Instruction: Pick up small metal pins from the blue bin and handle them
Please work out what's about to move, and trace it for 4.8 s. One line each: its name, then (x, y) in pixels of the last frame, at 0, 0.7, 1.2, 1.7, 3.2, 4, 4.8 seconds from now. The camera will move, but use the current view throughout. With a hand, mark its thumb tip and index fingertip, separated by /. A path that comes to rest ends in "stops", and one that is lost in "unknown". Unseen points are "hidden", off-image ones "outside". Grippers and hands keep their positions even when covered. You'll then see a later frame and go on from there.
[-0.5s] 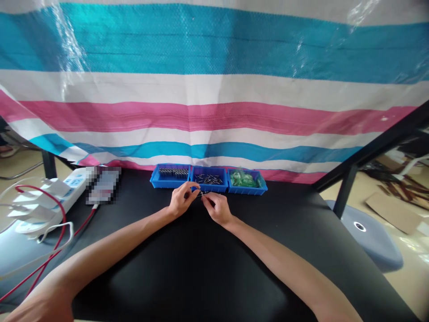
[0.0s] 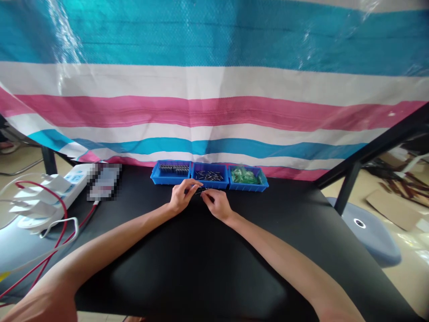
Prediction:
right hand: (203, 194)/(200, 197) (208, 191)/(203, 188) (205, 193)/(202, 192) (210, 188)/(207, 190) (206, 190)/(208, 200) (204, 192)/(203, 195) (207, 190)/(205, 194)

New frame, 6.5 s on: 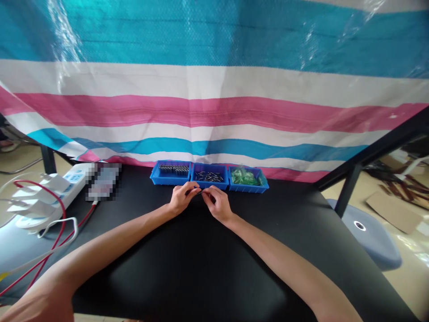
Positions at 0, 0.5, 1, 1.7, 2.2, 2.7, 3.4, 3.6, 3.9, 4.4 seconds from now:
small metal pin piece: (202, 191) (204, 190) (202, 191) (203, 190) (212, 179) (212, 180) (206, 190) stops
right hand: (204, 193)/(201, 195) (210, 191)/(206, 191) (203, 196)/(200, 198) (207, 193)/(206, 199) (215, 184)/(212, 191) (214, 183)/(212, 193) (211, 185)/(207, 189) stops

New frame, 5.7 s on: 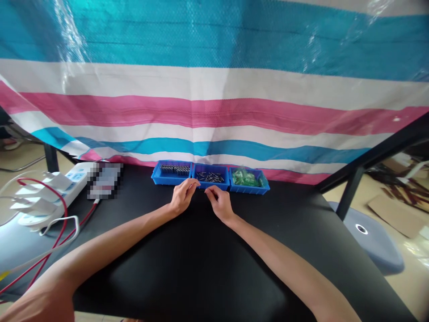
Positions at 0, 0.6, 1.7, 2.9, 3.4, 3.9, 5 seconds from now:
left hand: (195, 185)/(199, 184) (201, 190)/(203, 184) (201, 190)/(203, 184) (200, 189)/(201, 184) (199, 189)/(199, 184) (199, 189)/(199, 184) (204, 192)/(203, 187)
right hand: (207, 190)/(205, 194) (208, 191)/(204, 187) (209, 190)/(206, 191) (214, 189)/(214, 199) (213, 189)/(213, 199) (212, 189)/(209, 195) (212, 190)/(208, 192)

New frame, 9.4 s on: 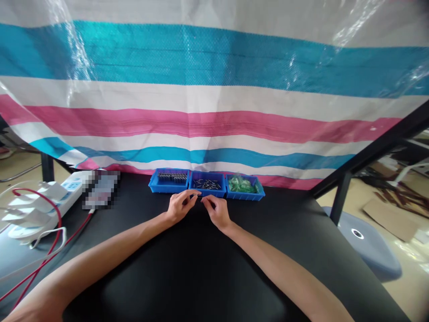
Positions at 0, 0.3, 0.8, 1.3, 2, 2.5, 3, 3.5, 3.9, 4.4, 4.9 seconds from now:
small metal pin piece: (202, 197) (201, 197) (201, 195) (201, 196) (201, 197) (200, 198) (201, 195) (198, 200) (207, 188) stops
right hand: (204, 199)/(201, 203) (206, 199)/(202, 202) (206, 199)/(202, 195) (205, 199)/(202, 199) (203, 199)/(203, 205) (204, 199)/(204, 203) (206, 199)/(202, 194) (200, 204)/(197, 206) (208, 196)/(206, 200) stops

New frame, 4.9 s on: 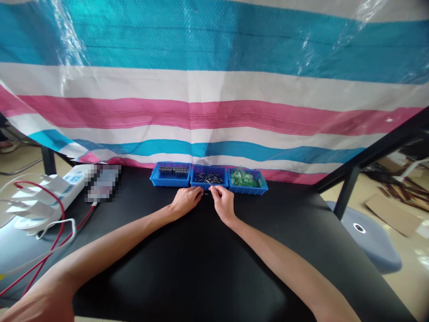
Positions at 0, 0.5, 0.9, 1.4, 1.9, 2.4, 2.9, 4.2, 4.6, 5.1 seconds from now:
small metal pin piece: (211, 183) (208, 186) (205, 189) stops
left hand: (202, 194)/(202, 194) (202, 193)/(202, 194) (201, 190)/(203, 190) (200, 191)/(201, 190) (192, 188)/(198, 187) (196, 189)/(200, 184) (199, 192)/(199, 185) (201, 193)/(203, 190) stops

